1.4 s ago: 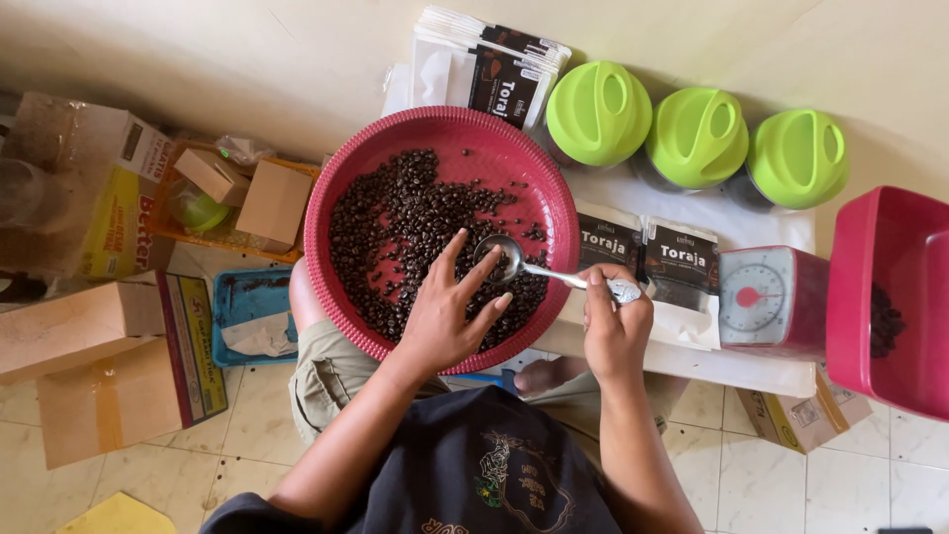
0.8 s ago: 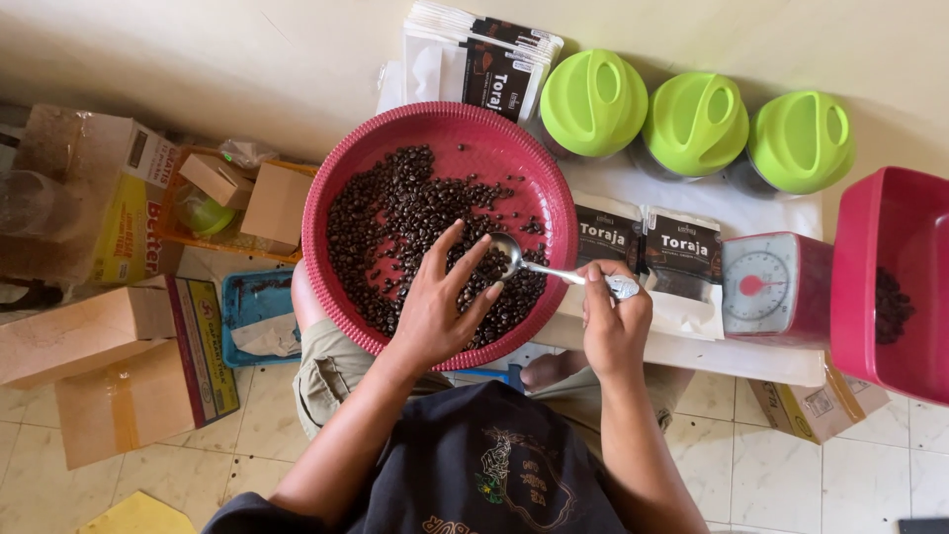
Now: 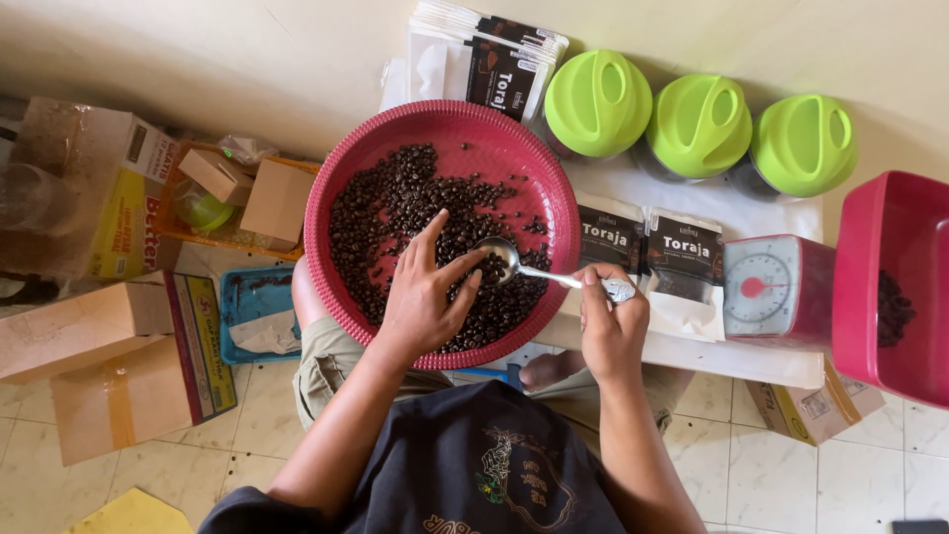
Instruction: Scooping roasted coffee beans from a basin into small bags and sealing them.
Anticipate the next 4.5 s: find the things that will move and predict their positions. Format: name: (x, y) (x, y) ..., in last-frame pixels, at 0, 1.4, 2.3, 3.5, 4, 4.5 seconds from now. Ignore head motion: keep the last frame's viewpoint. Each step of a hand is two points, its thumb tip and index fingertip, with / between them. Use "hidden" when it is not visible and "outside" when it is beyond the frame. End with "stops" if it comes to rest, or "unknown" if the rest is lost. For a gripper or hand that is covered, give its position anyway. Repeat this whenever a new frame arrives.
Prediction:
metal spoon: (547, 274) (551, 276) (554, 276) (556, 277) (587, 279) (658, 292)
left hand: (475, 275)/(486, 252) (501, 299)/(504, 258) (517, 303)/(522, 264) (507, 298)/(507, 247) (480, 256)/(487, 215) (515, 258)/(534, 239)
right hand: (591, 274)/(574, 282) (596, 275)/(579, 283) (600, 276)/(583, 284) (602, 276)/(584, 286) (632, 283)/(615, 290) (713, 304)/(690, 306)

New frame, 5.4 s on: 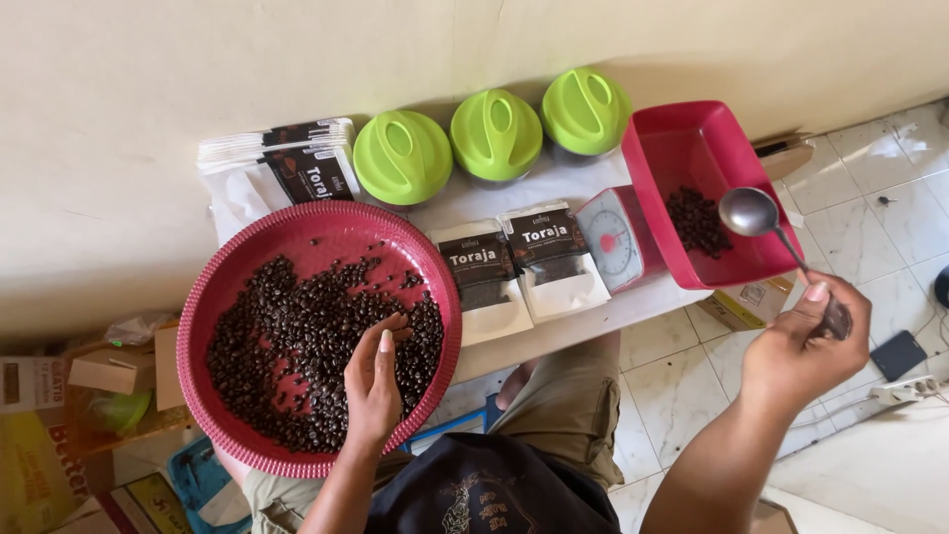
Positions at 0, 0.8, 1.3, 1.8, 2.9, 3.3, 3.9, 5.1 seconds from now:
metal spoon: (790, 252) (428, 290) (394, 342) (411, 322) (419, 311) (426, 308) stops
left hand: (385, 338)/(403, 318) (299, 372)/(293, 347) (300, 365)/(299, 333) (283, 368)/(281, 329) (301, 371)/(300, 331) (304, 370)/(304, 331) (343, 361)/(319, 327) (351, 345)/(360, 308)
right hand: (830, 286)/(812, 280) (450, 293)/(442, 293) (413, 327)/(407, 337) (441, 303)/(435, 316) (455, 292)/(449, 304) (456, 291)/(450, 305) (464, 285)/(457, 298) (467, 291)/(460, 304)

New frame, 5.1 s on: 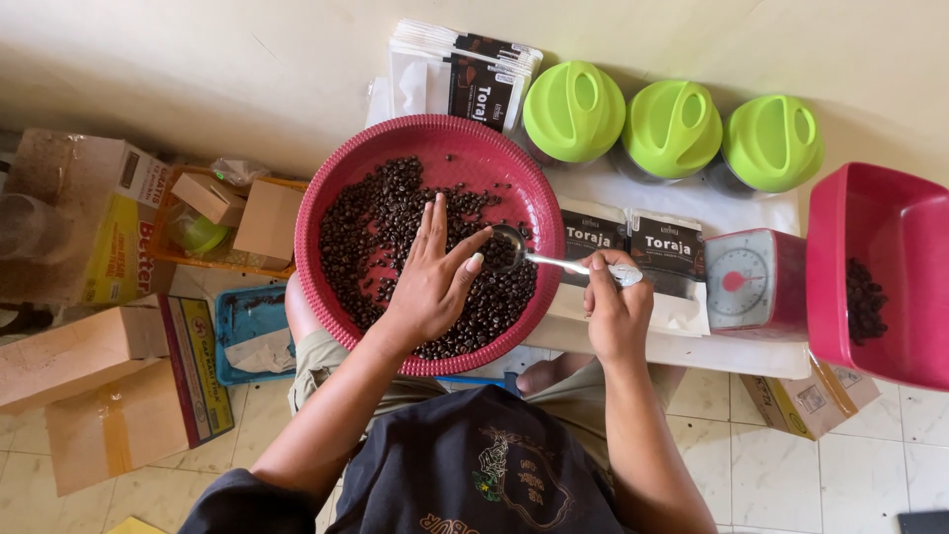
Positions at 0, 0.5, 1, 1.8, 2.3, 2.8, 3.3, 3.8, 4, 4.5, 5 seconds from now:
metal spoon: (553, 261) (548, 268) (545, 269) (537, 271) (532, 272) (533, 270) (531, 274) stops
left hand: (477, 259)/(491, 231) (478, 267)/(486, 248) (474, 274)/(483, 254) (487, 293)/(501, 260) (490, 297)/(502, 263) (494, 305)/(498, 265) (496, 308)/(495, 278) (477, 301)/(482, 277) (480, 303)/(483, 263) (491, 312)/(493, 267) (488, 301)/(485, 251)
right hand: (596, 260)/(580, 270) (589, 265)/(575, 276) (586, 266)/(572, 277) (580, 268)/(566, 279) (574, 269)/(561, 279) stops

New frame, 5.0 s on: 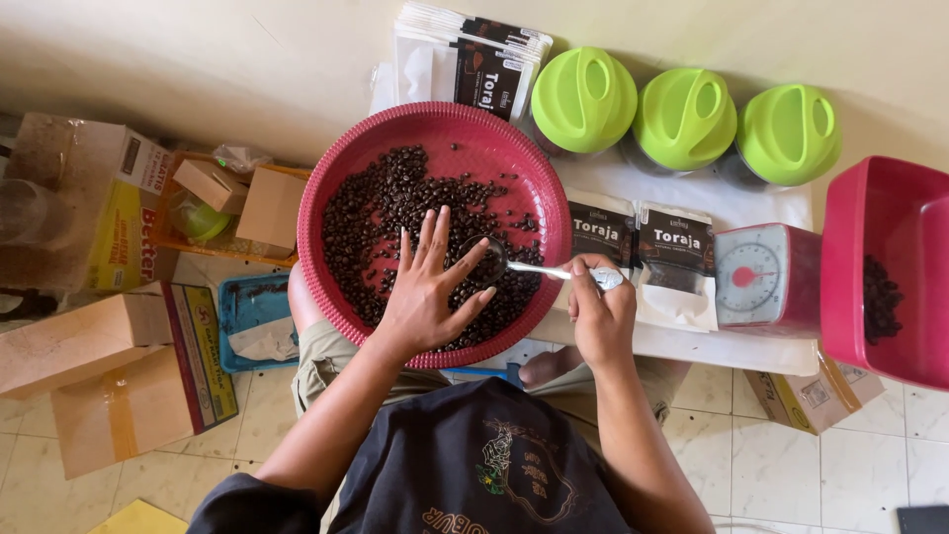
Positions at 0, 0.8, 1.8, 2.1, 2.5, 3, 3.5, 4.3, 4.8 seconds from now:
metal spoon: (532, 268) (531, 268) (531, 270) (531, 270) (528, 270) (533, 271) (551, 275) (704, 281) (933, 363)
left hand: (492, 294)/(490, 243) (486, 280)/(478, 230) (486, 293)/(479, 247) (480, 295)/(471, 248) (483, 300)/(473, 251) (493, 306)/(492, 259) (511, 307)/(506, 243) (522, 275)/(538, 262) (539, 287)/(548, 276)
right hand: (579, 264)/(562, 274) (578, 264)/(561, 274) (577, 267)/(561, 277) (578, 267)/(562, 276) (574, 265)/(559, 276) (578, 266)/(562, 276) (595, 273)/(578, 281) (768, 297)/(754, 294) outside

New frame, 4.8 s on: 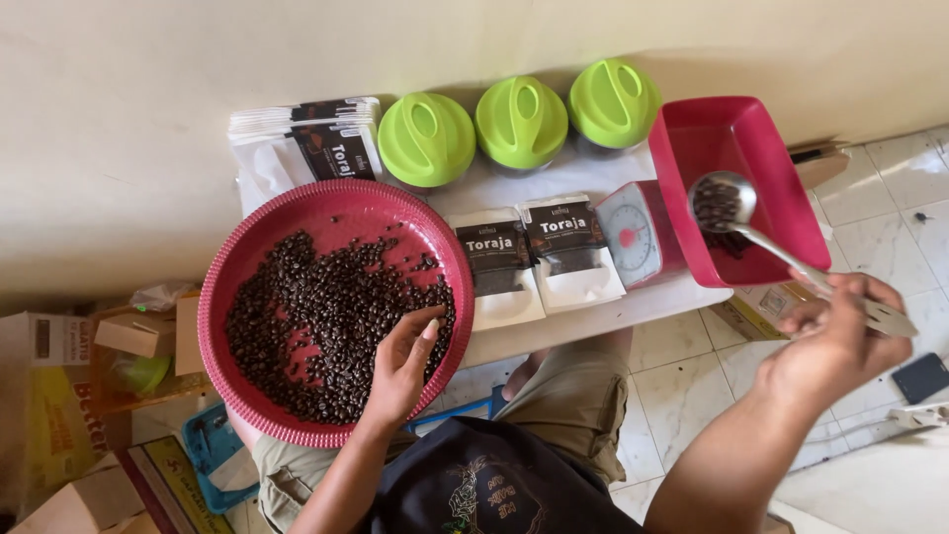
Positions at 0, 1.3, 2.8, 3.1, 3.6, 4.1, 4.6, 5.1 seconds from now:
metal spoon: (786, 258) (440, 321) (381, 327) (394, 316) (405, 300) (403, 301) (399, 300) (394, 302)
left hand: (433, 326)/(446, 310) (329, 358)/(323, 349) (338, 370)/(316, 345) stops
right hand: (846, 288)/(871, 297) (480, 320)/(474, 319) (400, 298)/(400, 320) (417, 280)/(415, 302) (437, 272)/(430, 293) (437, 274)/(431, 298) (433, 274)/(427, 297) (430, 276)/(422, 299)

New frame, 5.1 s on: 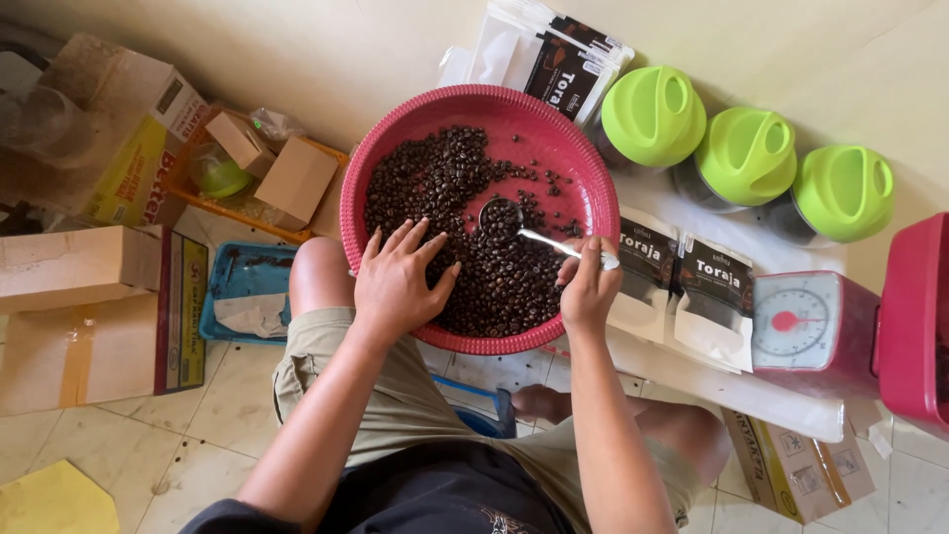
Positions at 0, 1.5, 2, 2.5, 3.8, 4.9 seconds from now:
metal spoon: (544, 240) (546, 232) (558, 236) (558, 225) (806, 345) (718, 309)
left hand: (457, 270)/(446, 235) (454, 263)/(444, 235) (454, 264)/(444, 235) (454, 264)/(443, 236) (608, 327)/(610, 287) (526, 266)/(523, 244)
right hand: (598, 237)/(571, 254) (602, 237)/(576, 249) (612, 242)/(590, 252) (586, 240)/(581, 245) (869, 393)/(850, 388) (738, 376)/(724, 363)

